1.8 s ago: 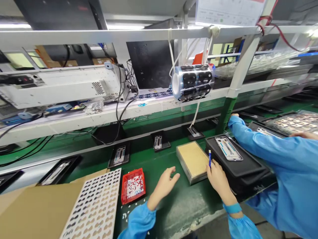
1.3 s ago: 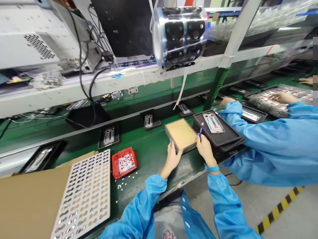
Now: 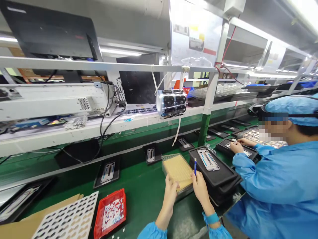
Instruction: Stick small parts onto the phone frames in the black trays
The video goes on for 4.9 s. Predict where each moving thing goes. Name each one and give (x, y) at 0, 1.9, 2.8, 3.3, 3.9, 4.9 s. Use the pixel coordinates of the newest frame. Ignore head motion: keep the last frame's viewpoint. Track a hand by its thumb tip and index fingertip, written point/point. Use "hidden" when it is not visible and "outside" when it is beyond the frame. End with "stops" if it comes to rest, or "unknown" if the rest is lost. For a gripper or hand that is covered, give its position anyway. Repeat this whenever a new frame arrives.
blue pen-shaped tool: (195, 167) (189, 166) (190, 166) (195, 166) (175, 192) hidden
clear plastic tray with yellow liner: (178, 171) (173, 167) (174, 168) (174, 160) (155, 188) (130, 214)
left hand: (177, 176)/(166, 171) (178, 179)/(165, 171) (176, 188)/(166, 168) (173, 180)/(177, 173) (145, 229)/(149, 215) (112, 237)/(126, 218)
right hand: (192, 171)/(188, 174) (188, 172)/(186, 171) (189, 170)/(186, 170) (192, 171)/(188, 172) (167, 199)/(169, 197) unknown

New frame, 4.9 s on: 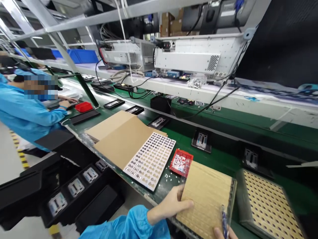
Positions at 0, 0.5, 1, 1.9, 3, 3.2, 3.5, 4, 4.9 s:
blue pen-shaped tool: hidden hidden outside hidden outside outside (317, 53) outside (284, 94)
clear plastic tray with yellow liner: (208, 199) (197, 190) (211, 193) (198, 134) (265, 84) (266, 85) (268, 87) (271, 90) hidden
plastic sheet of black stickers: (278, 97) (278, 97) (278, 97) (264, 92) (296, 50) (295, 51) (293, 53) (290, 55) (258, 92)
left hand: (194, 200)/(197, 192) (188, 196)/(189, 185) (202, 200)/(194, 182) (189, 138)/(177, 114) (275, 71)/(264, 73) unknown

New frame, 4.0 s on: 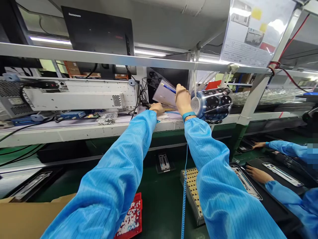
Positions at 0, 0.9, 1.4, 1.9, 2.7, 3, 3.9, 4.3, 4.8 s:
blue pen-shaped tool: (170, 89) (168, 111) outside (230, 219) (213, 225) outside outside (193, 235) (183, 233)
plastic sheet of black stickers: (162, 89) (161, 111) (161, 111) hidden hidden hidden hidden hidden hidden
black tray with phone frame: (164, 163) (164, 163) (168, 160) (156, 163) (162, 233) (160, 230) stops
left hand: (166, 108)/(162, 106) (157, 153)/(160, 149) (163, 168)/(159, 169) (153, 167)/(149, 161) outside outside outside (114, 215)/(116, 213) outside
right hand: (180, 93)/(176, 90) (169, 115)/(169, 112) (213, 233)/outside (212, 209)/(210, 208) (196, 224)/(197, 224) outside outside outside (177, 238)/(175, 236)

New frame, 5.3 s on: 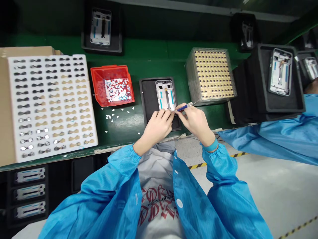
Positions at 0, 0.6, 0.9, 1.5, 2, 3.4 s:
blue pen-shaped tool: (182, 108) (186, 107) (181, 102) (202, 108) (93, 70) (167, 82)
left hand: (170, 122)/(173, 112) (170, 122)/(173, 113) (171, 122)/(174, 113) (171, 119)/(174, 113) (100, 122)/(106, 111) (118, 93)/(119, 97)
right hand: (177, 111)/(175, 109) (178, 109)/(176, 110) (176, 109)/(175, 107) (186, 107)/(187, 107) (75, 108)/(58, 100) (145, 80)/(157, 88)

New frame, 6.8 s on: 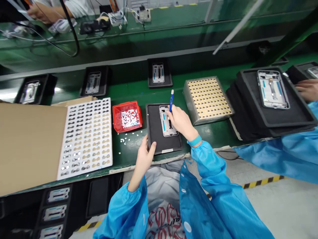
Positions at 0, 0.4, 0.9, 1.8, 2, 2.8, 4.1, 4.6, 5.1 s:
blue pen-shaped tool: (171, 104) (242, 125) (217, 143) (240, 100) (231, 82) (219, 104) (192, 133) (194, 128) (190, 128)
black tray with phone frame: (164, 128) (156, 109) (194, 54) (201, 64) stops
black tray with phone frame: (160, 72) (160, 72) (160, 72) (167, 70) (167, 78) (169, 127) (166, 125) stops
left hand: (155, 139)/(151, 132) (144, 123)/(142, 119) (187, 56)/(183, 58) (161, 78)/(153, 75) unknown
right hand: (166, 110)/(167, 108) (214, 121)/(204, 124) (204, 140)/(197, 144) (218, 97)/(216, 98) (212, 89)/(214, 87) (201, 108)/(204, 107) (180, 135)/(183, 134) (184, 129)/(184, 129) (183, 129)/(184, 129)

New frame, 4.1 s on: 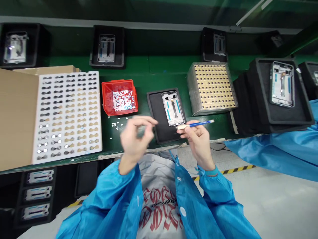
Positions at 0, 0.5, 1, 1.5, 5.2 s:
blue pen-shaped tool: (196, 124) (196, 119) (191, 118) (192, 119) (260, 100)
black tray with phone frame: (107, 47) (107, 47) (107, 47) (107, 47) (162, 105)
left hand: (149, 120)/(149, 124) (140, 112)/(148, 107) (174, 126)/(179, 121) (174, 129)/(181, 121) (138, 111)/(137, 89)
right hand: (184, 125)/(185, 124) (186, 119)/(185, 119) (185, 119)/(184, 119) (185, 119)/(184, 121) (239, 93)/(238, 96)

